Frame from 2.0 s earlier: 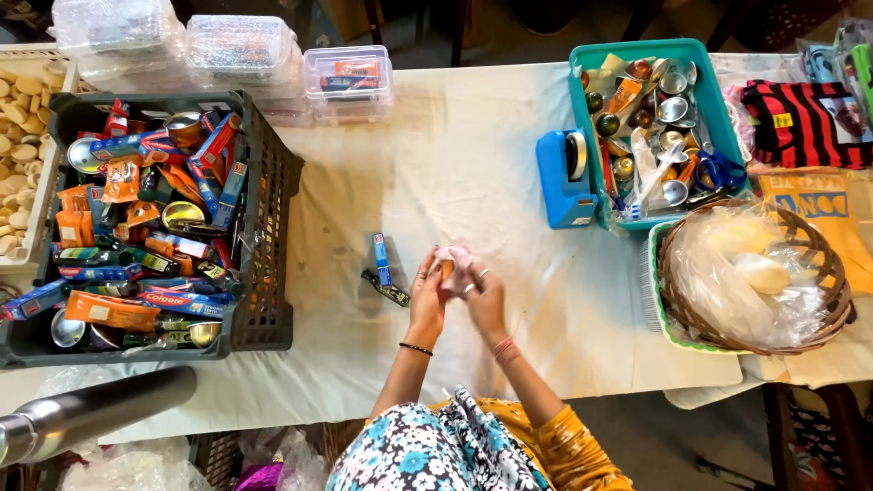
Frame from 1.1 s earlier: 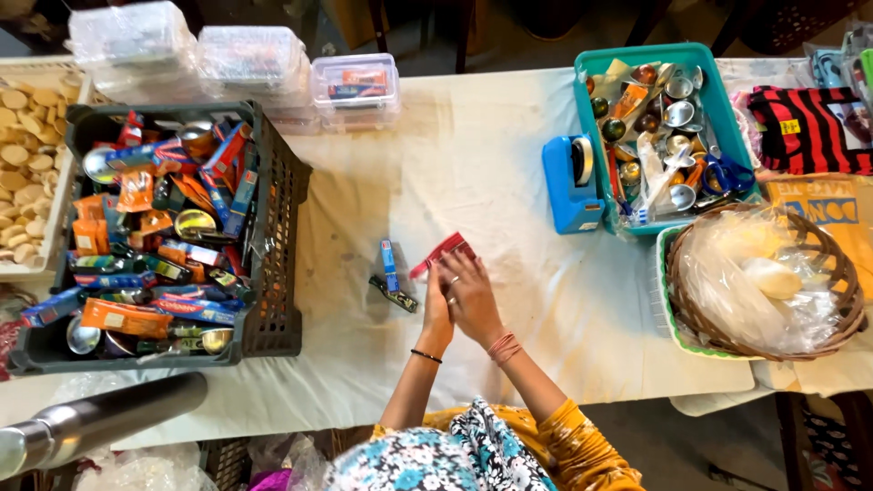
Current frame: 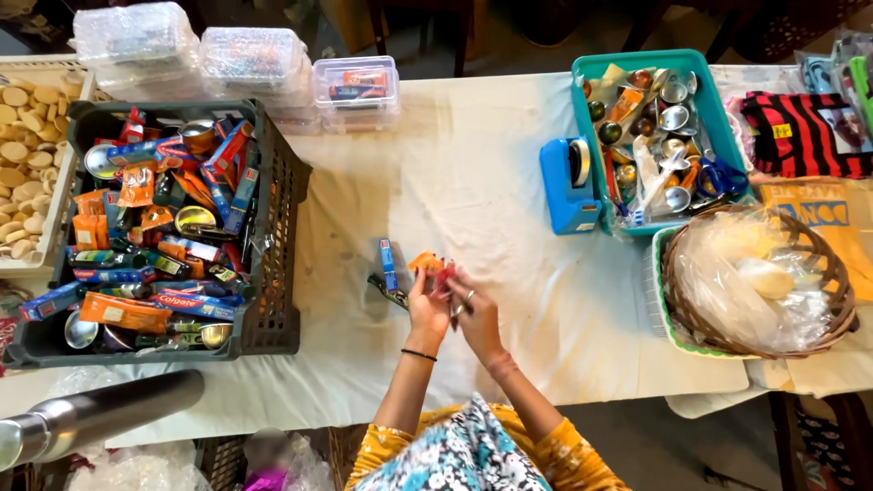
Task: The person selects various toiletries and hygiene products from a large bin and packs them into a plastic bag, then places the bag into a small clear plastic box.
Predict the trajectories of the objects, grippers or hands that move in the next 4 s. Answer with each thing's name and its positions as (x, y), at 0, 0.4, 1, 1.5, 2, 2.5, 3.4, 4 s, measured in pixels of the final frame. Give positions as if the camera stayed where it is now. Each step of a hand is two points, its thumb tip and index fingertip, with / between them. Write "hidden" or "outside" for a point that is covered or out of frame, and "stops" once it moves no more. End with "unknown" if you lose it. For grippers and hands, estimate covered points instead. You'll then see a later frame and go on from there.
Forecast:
red and white cloth: (449, 282) (469, 283) (436, 281) (421, 271) (466, 285) (505, 282) (519, 309) (519, 309)
orange sachet: (426, 266) (441, 267) (437, 265) (429, 255) (434, 270) (408, 268) (418, 278) (418, 278)
left hand: (418, 268)/(433, 261) (441, 271)/(445, 256) (423, 271)/(442, 257) (418, 274)/(432, 255) (434, 272)/(418, 261) (446, 279)/(421, 251) (586, 325)/(586, 318) (677, 314)/(662, 328)
right hand: (457, 296)/(450, 277) (478, 274)/(475, 271) (455, 285)/(449, 253) (434, 295)/(437, 266) (466, 286)/(465, 285) (491, 299)/(520, 274) (708, 276)/(738, 257) (693, 285)/(717, 259)

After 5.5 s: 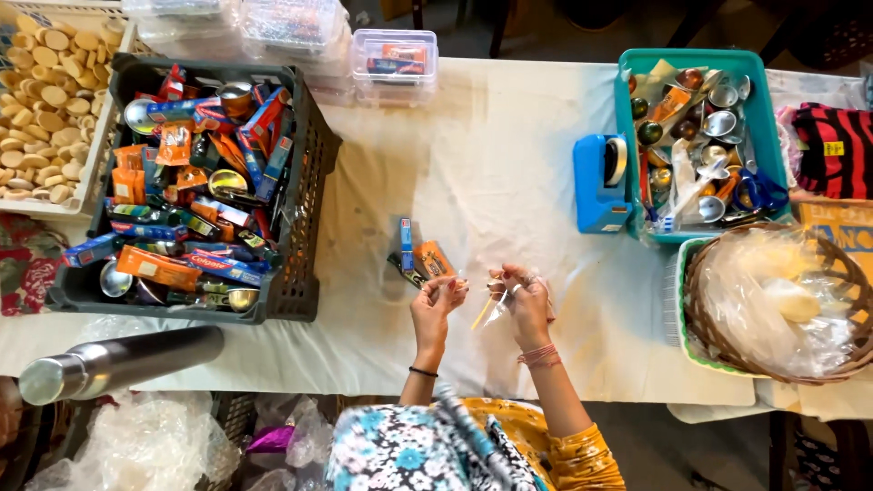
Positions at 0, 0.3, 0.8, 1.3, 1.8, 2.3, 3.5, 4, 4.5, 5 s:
small dark green bottle: (406, 270) (406, 270) (406, 270) (406, 270) (406, 270) (406, 270) (472, 274) (561, 223) (534, 233) (529, 232)
small clear plastic bag: (480, 300) (490, 270) (486, 268) (503, 256) (492, 255) (487, 258) (410, 271) (481, 281) (495, 273) (484, 281)
left hand: (448, 282)/(450, 279) (452, 271)/(448, 264) (461, 268)/(464, 267) unknown
right hand: (509, 276)/(505, 267) (529, 258)/(549, 234) (516, 240)/(506, 242) (543, 228)/(534, 230) (524, 227)/(514, 228) (514, 231)/(505, 232) (475, 288)/(470, 257) (565, 217)/(569, 204) (526, 234)/(530, 227) (521, 232)/(552, 201)

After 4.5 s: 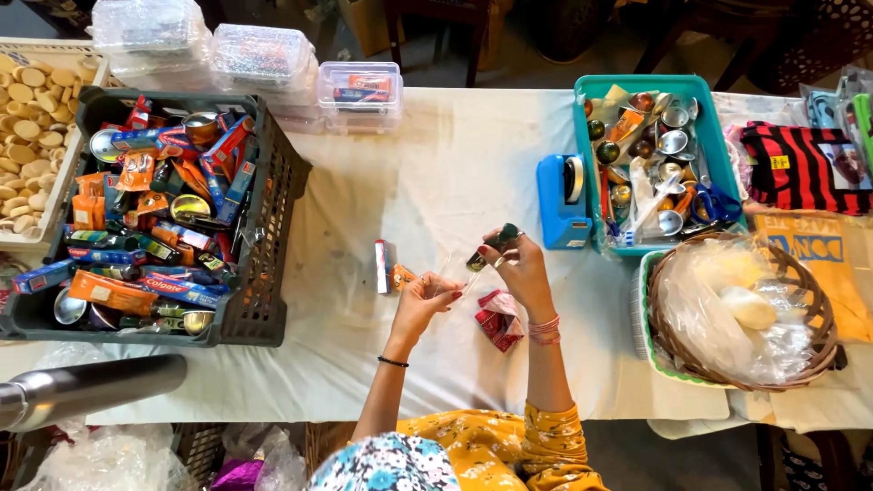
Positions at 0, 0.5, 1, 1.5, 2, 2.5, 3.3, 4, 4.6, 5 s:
small blue and red toothpaste box: (382, 266) (382, 266) (382, 266) (382, 266) (382, 266) (382, 266) (382, 266) (382, 266) (480, 212) (467, 251)
small dark green bottle: (492, 248) (488, 248) (484, 254) (470, 257) (454, 269) (438, 312) (426, 300) (338, 286) (394, 296) (419, 300)
small clear plastic bag: (460, 289) (449, 297) (445, 285) (447, 293) (448, 296) (443, 309) (432, 316) (338, 268) (410, 284) (428, 306)
left hand: (453, 291)/(451, 287) (450, 290)/(455, 279) (446, 293)/(442, 275) (453, 297)/(448, 268) (455, 293)/(454, 273) (434, 275)/(415, 256) (436, 297)/(439, 296) (347, 284)/(343, 259) (413, 285)/(415, 285) (444, 298)/(443, 296)
right hand: (484, 250)/(488, 242) (479, 247)/(507, 217) (475, 252)/(502, 219) (466, 250)/(486, 226) (459, 254)/(479, 235) (436, 271)/(441, 266) (448, 263)/(453, 268) (378, 325)/(382, 297) (501, 234)/(521, 221) (495, 245)/(487, 228)

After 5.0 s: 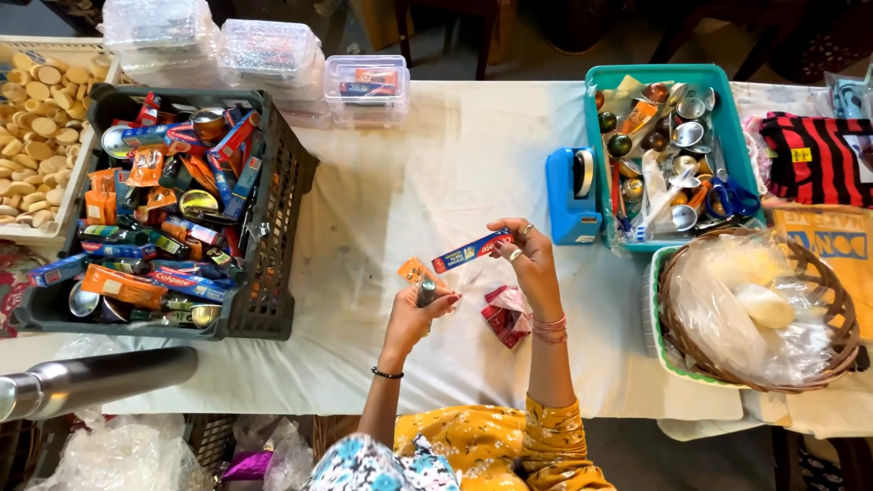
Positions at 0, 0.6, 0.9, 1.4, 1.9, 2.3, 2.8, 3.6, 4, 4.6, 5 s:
orange sachet: (416, 274) (416, 274) (416, 274) (416, 274) (416, 274) (416, 274) (416, 274) (424, 278) (474, 235) (462, 268) (462, 283)
small blue and red toothpaste box: (472, 251) (488, 252) (487, 240) (482, 251) (485, 278) (479, 265) (462, 279) (396, 294) (416, 299) (431, 306) (438, 309)
small dark green bottle: (426, 300) (428, 306) (426, 311) (428, 314) (434, 319) (432, 319) (432, 318) (380, 303) (400, 303) (414, 307) (421, 312)
small clear plastic bag: (435, 306) (437, 309) (437, 309) (441, 312) (446, 315) (445, 315) (446, 312) (386, 285) (416, 296) (435, 303) (444, 305)
left hand: (451, 298)/(450, 295) (451, 303)/(456, 294) (446, 295)/(453, 293) (442, 293)/(457, 280) (449, 298)/(462, 297) (445, 292)/(458, 290) (449, 290)/(460, 289) (380, 273)/(386, 263) (412, 285)/(413, 272) (433, 294)/(435, 280) (436, 295)/(440, 282)
right hand: (502, 243)/(494, 227) (514, 236)/(507, 221) (519, 239)/(510, 226) (513, 250)/(502, 235) (510, 258)/(495, 256) (503, 252)/(492, 240) (474, 261)/(473, 245) (429, 280)/(440, 259) (483, 245)/(479, 236) (477, 267)/(469, 256) (471, 275)/(467, 267)

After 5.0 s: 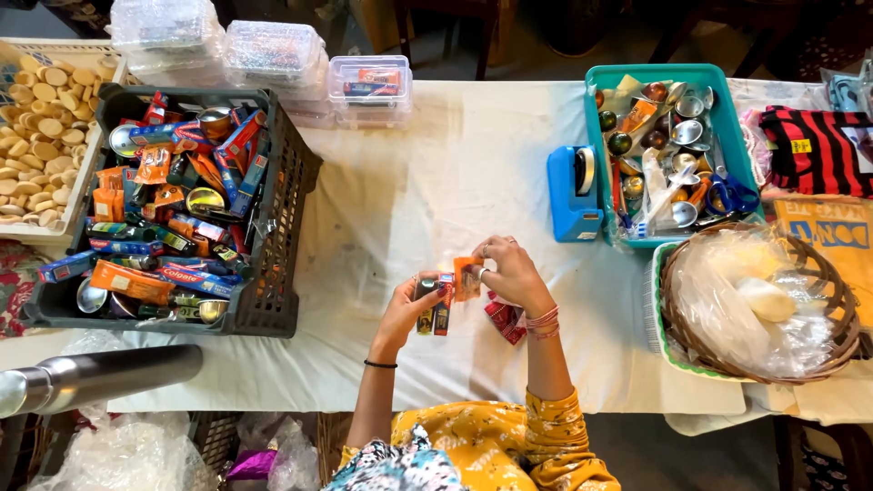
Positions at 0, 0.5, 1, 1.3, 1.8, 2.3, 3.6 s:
orange sachet: (467, 278) (465, 290) (464, 279) (467, 270) (466, 257) (455, 258) (463, 266)
small blue and red toothpaste box: (443, 304) (439, 293) (435, 277) (440, 270) (448, 249) (438, 244) (446, 254)
small dark green bottle: (426, 307) (423, 298) (422, 287) (426, 277) (436, 258) (426, 246) (433, 254)
small clear plastic bag: (449, 300) (449, 286) (441, 271) (448, 267) (454, 247) (446, 244) (455, 251)
left hand: (441, 290)/(444, 278) (430, 279)/(436, 259) (412, 266)/(426, 248) (424, 271)/(425, 255) (438, 276)/(435, 254) (421, 258)/(413, 245) (311, 454)/(300, 462)
right hand: (476, 270)/(472, 263) (472, 270)/(465, 245) (478, 276)/(472, 267) (487, 266)/(480, 262) (489, 259)/(479, 252) (473, 264)/(478, 258) (465, 291)/(468, 269)

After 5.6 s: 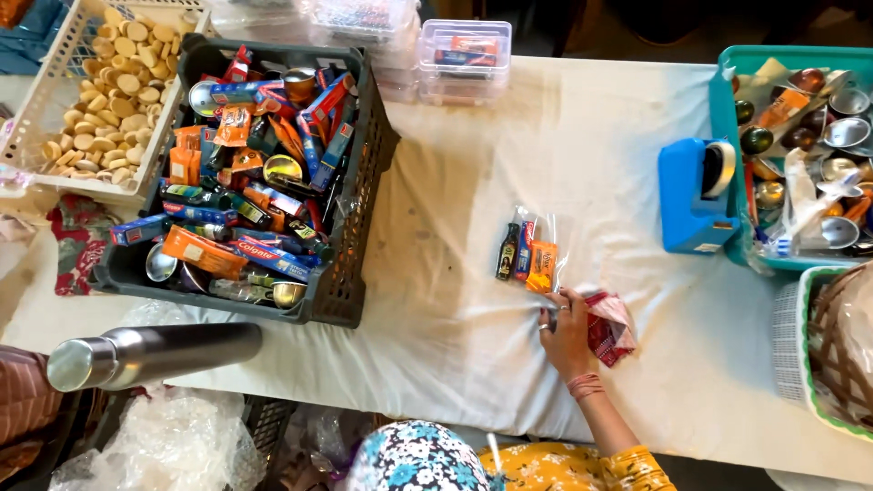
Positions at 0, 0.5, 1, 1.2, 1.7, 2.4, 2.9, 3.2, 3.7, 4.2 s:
clear plastic box with hinged lid: hidden hidden (336, 432) (466, 286) (533, 234) (501, 273) (499, 294) (502, 294) (504, 304) (452, 279)
right hand: (545, 311)/(551, 293) (543, 309)/(549, 292) (540, 301)/(546, 288) (560, 273)/(554, 261) (536, 275)/(546, 242) (541, 286)/(529, 262) (546, 282)/(532, 269) (537, 268)/(527, 261) (552, 236)/(536, 251) (544, 254)/(548, 246)

